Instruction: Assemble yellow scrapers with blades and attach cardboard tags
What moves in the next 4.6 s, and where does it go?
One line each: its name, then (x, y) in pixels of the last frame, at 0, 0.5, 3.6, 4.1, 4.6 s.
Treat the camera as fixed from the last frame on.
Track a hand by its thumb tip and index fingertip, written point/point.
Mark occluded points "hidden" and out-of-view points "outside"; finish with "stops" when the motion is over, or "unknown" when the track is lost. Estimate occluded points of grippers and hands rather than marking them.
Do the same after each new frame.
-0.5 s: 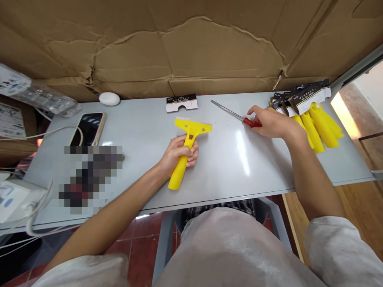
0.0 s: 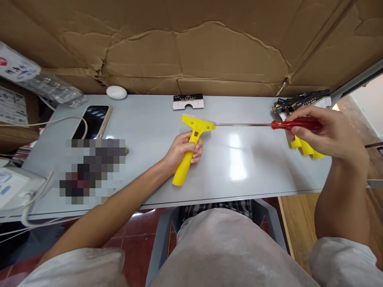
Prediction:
red-handled screwdriver: (271, 125) (265, 126) hidden (250, 103) (250, 102)

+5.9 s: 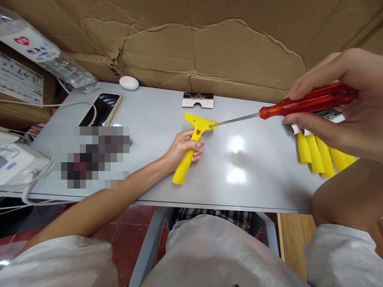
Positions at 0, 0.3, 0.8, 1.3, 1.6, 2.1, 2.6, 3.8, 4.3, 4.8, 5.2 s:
right hand: (288, 119)/(293, 98) (283, 113)/(292, 99) (285, 113)/(297, 98) (288, 112)/(299, 99) (296, 119)/(294, 107) (291, 120)/(297, 99) (293, 118)/(297, 105) (288, 118)/(289, 110) (289, 122)/(294, 106) (291, 123)/(292, 111) (278, 120)/(291, 104)

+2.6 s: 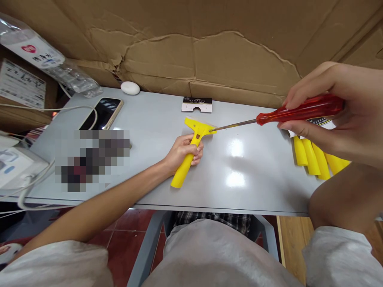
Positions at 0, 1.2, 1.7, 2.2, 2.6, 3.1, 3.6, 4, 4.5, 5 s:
yellow scraper with blade: (191, 149) (192, 149) (191, 149) (192, 149) (192, 150) (191, 150) (192, 151) (189, 148) (201, 161) (201, 156)
red-handled screwdriver: (261, 119) (261, 121) (260, 119) (261, 123) (259, 120) (258, 120) (258, 125) (291, 121) (257, 136) (242, 129)
left hand: (200, 154)/(197, 149) (200, 154)/(198, 149) (200, 154)/(197, 149) (200, 154)/(197, 149) (200, 154)/(197, 148) (200, 154)/(197, 149) (200, 155)/(197, 148) (198, 153)/(195, 148) (208, 168)/(205, 161) (207, 163)/(208, 156)
right hand: (286, 122)/(290, 110) (281, 123)/(283, 115) (283, 126)/(286, 112) (284, 128)/(285, 116) (273, 125)/(285, 110) (275, 126)/(282, 110) (271, 123)/(284, 120) (316, 119)/(318, 116) (263, 146)/(262, 146) (234, 149)/(234, 146)

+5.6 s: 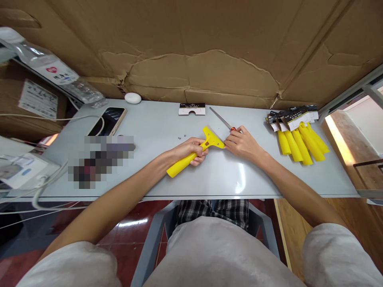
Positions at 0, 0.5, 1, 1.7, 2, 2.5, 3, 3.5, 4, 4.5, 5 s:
yellow scraper with blade: (196, 152) (194, 144) (206, 147) stops
red-handled screwdriver: (230, 128) (232, 127) (235, 127) (235, 128) (232, 129) (242, 125) (242, 124) (241, 126) stops
small metal screw: (185, 136) (185, 136) (185, 136) (185, 136) (187, 136) (185, 136) (209, 133) (215, 129) hidden hidden hidden
left hand: (202, 157)/(202, 149) (200, 139)/(204, 139) (215, 139)/(210, 126) (180, 137)/(184, 131) (186, 136)/(187, 135) (185, 135)/(185, 136) (208, 132)/(210, 133) (214, 129)/(216, 129) (207, 152)/(211, 143) (212, 163)/(215, 159) (212, 163)/(215, 159)
right hand: (224, 144)/(227, 145) (232, 141)/(229, 138) (237, 138)/(234, 139) (239, 135)/(236, 137) (236, 138)/(234, 139) (249, 130)/(245, 128) (245, 133)/(238, 132) (245, 133)/(237, 133) (227, 134)/(218, 133) (223, 133)/(215, 132) (221, 134)/(213, 133)

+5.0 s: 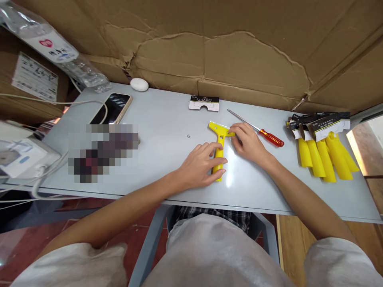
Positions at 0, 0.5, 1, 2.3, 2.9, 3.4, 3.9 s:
yellow scraper with blade: (220, 148) (219, 148) (213, 140) (184, 110) (211, 138) (224, 155) (224, 155)
small metal screw: (189, 136) (189, 136) (189, 136) (189, 136) (238, 136) (234, 130) (231, 133)
left hand: (223, 170)/(225, 165) (223, 169)/(225, 165) (212, 154)/(213, 151) (188, 100)/(185, 81) (218, 129)/(216, 115) (231, 146)/(229, 134) (233, 146)/(230, 134)
right hand: (235, 137)/(226, 134) (235, 137)/(227, 134) (230, 140)/(227, 133) (191, 137)/(187, 134) (238, 133)/(237, 136) (236, 129)/(232, 131) (230, 131)/(229, 133)

